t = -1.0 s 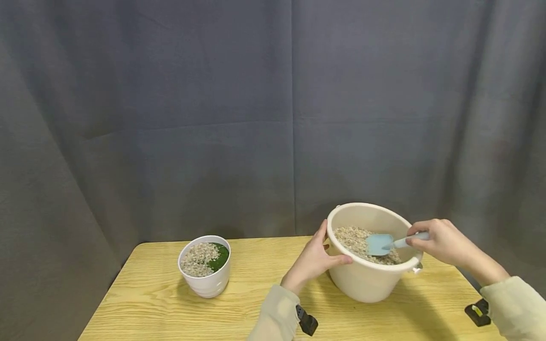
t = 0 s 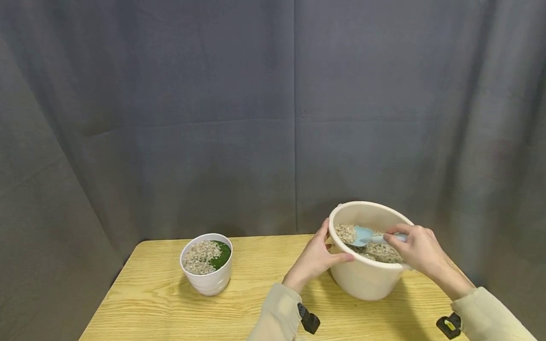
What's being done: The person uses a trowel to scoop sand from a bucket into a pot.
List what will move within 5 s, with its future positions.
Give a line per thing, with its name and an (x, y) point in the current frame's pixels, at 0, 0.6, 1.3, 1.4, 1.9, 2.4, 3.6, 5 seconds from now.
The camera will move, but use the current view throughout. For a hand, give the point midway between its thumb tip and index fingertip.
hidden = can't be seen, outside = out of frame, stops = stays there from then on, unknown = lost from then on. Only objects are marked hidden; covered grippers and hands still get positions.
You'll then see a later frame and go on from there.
light blue trowel: (373, 238) (371, 238) (373, 236) (375, 235) (383, 235) (385, 233) (324, 221) (243, 251)
left hand: (339, 230) (339, 230) (339, 230) (339, 230) (339, 229) (331, 230) (262, 243) (198, 254)
right hand: (379, 233) (379, 233) (385, 234) (387, 235) (398, 237) (399, 235) (341, 223) (258, 245)

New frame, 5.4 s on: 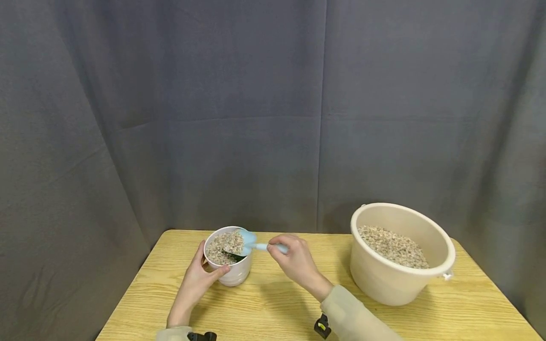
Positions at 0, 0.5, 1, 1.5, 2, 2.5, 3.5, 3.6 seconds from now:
light blue trowel: (255, 245) (248, 248) (248, 243) (251, 237) (252, 233) (251, 231) (272, 232) (282, 232)
right hand: (269, 241) (263, 245) (262, 242) (262, 238) (266, 236) (265, 237) (289, 236) (297, 235)

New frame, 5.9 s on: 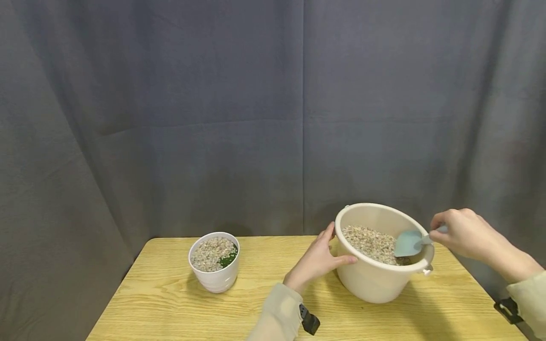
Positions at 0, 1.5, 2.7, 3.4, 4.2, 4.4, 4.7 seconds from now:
light blue trowel: (423, 241) (380, 239) (382, 239) (393, 236) (377, 228) (368, 225) (351, 222)
left hand: (342, 233) (344, 232) (343, 231) (343, 231) (320, 230) (306, 231) (285, 231)
right hand: (423, 230) (385, 230) (397, 233) (409, 237) (395, 231) (385, 227) (370, 222)

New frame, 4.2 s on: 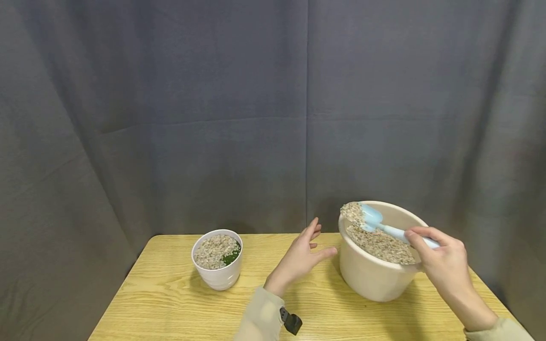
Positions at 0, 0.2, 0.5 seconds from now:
light blue trowel: (382, 226) (373, 224) (356, 220)
left hand: (324, 228) (310, 229) (288, 229)
right hand: (400, 229) (391, 225) (375, 220)

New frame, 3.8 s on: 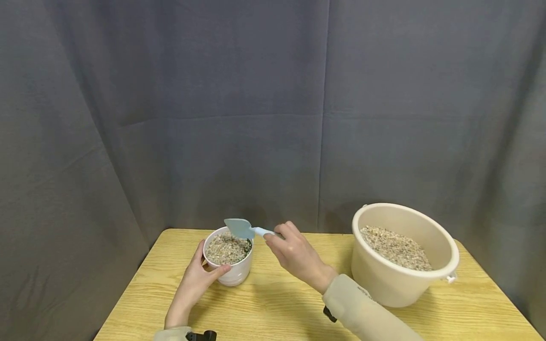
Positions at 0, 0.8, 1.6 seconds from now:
light blue trowel: (253, 230) (263, 221) (295, 218)
right hand: (268, 236) (282, 221) (312, 220)

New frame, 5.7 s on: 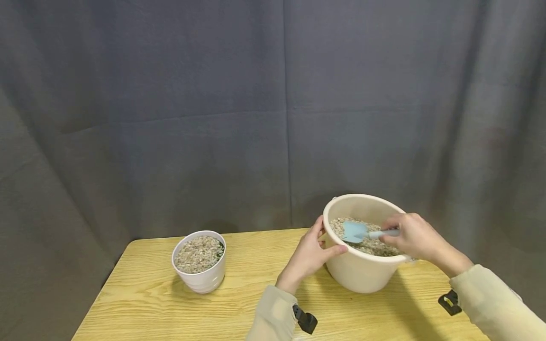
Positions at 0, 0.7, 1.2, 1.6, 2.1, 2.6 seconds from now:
light blue trowel: (369, 234) (369, 233) (374, 232) (375, 227) (374, 221) (351, 216)
right hand: (375, 232) (376, 233) (383, 234) (386, 233) (385, 227) (365, 220)

